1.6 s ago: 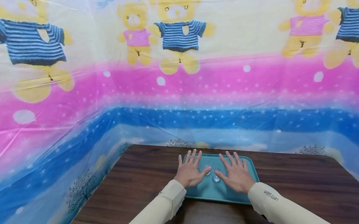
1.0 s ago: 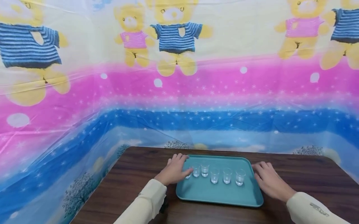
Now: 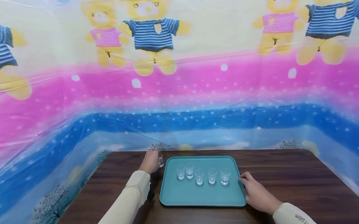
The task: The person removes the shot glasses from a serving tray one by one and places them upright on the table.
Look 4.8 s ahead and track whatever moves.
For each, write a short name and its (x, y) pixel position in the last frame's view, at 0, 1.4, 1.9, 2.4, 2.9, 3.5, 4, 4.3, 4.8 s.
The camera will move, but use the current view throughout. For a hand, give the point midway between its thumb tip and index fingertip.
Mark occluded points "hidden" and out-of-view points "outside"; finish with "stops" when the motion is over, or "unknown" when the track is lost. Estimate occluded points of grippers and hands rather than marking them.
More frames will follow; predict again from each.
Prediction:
clear shot glass: (181, 173) (181, 173) (181, 174) (168, 165) (158, 168) (160, 167) stops
left hand: (159, 155) (176, 164) (179, 166) (166, 158) (156, 160) (157, 160) (171, 160) (183, 163) (187, 164)

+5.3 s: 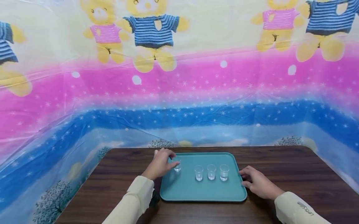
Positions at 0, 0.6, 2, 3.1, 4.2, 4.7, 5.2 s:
clear shot glass: (177, 166) (158, 168) stops
clear shot glass: (199, 173) (199, 173) (199, 173) (191, 171) (154, 176) stops
left hand: (175, 158) (156, 161) (183, 163) (189, 163) (152, 168) (153, 168) (157, 164)

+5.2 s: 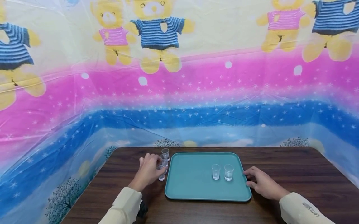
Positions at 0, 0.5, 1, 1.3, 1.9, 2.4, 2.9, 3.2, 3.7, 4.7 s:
clear shot glass: (216, 172) (216, 172) (216, 172) (216, 172) (213, 171) (196, 169) (176, 173) (166, 176) (159, 179) (159, 181)
left hand: (163, 163) (180, 164) (203, 164) (212, 164) (210, 163) (194, 162) (174, 166) (165, 169) (157, 173) (160, 170)

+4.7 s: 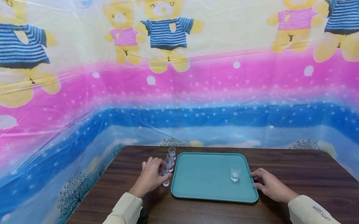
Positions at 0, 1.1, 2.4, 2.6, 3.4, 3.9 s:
clear shot glass: (235, 174) (235, 174) (235, 174) (235, 175) (202, 173) hidden
left hand: (166, 169) (207, 165) (233, 166) (233, 166) (201, 167) unknown

